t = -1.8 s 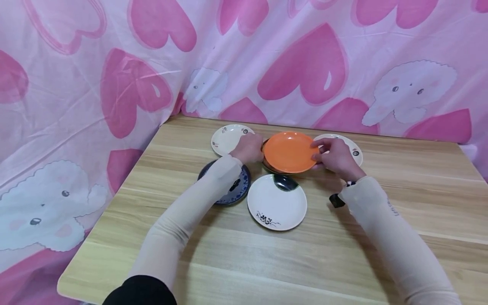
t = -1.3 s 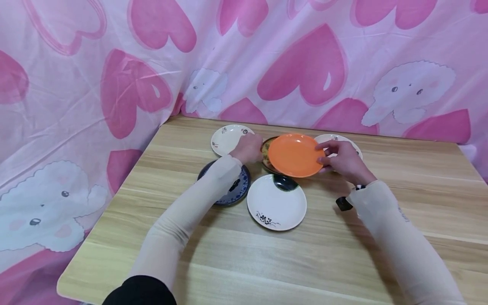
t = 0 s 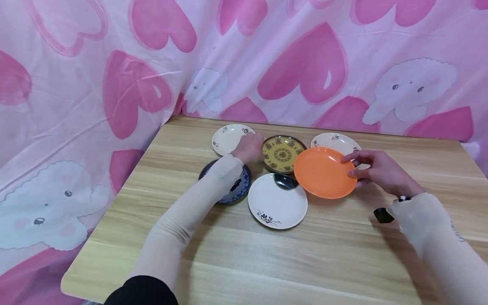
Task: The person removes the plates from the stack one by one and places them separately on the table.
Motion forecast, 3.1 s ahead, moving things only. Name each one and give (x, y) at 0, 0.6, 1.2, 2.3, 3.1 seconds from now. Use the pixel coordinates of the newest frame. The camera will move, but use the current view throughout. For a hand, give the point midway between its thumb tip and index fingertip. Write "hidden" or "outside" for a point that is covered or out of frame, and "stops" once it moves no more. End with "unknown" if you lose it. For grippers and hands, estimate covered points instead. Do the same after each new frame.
orange plate: (326, 173) (335, 183) (340, 189) (340, 199) (339, 199)
right hand: (348, 169) (357, 180) (363, 184) (360, 191) (359, 193)

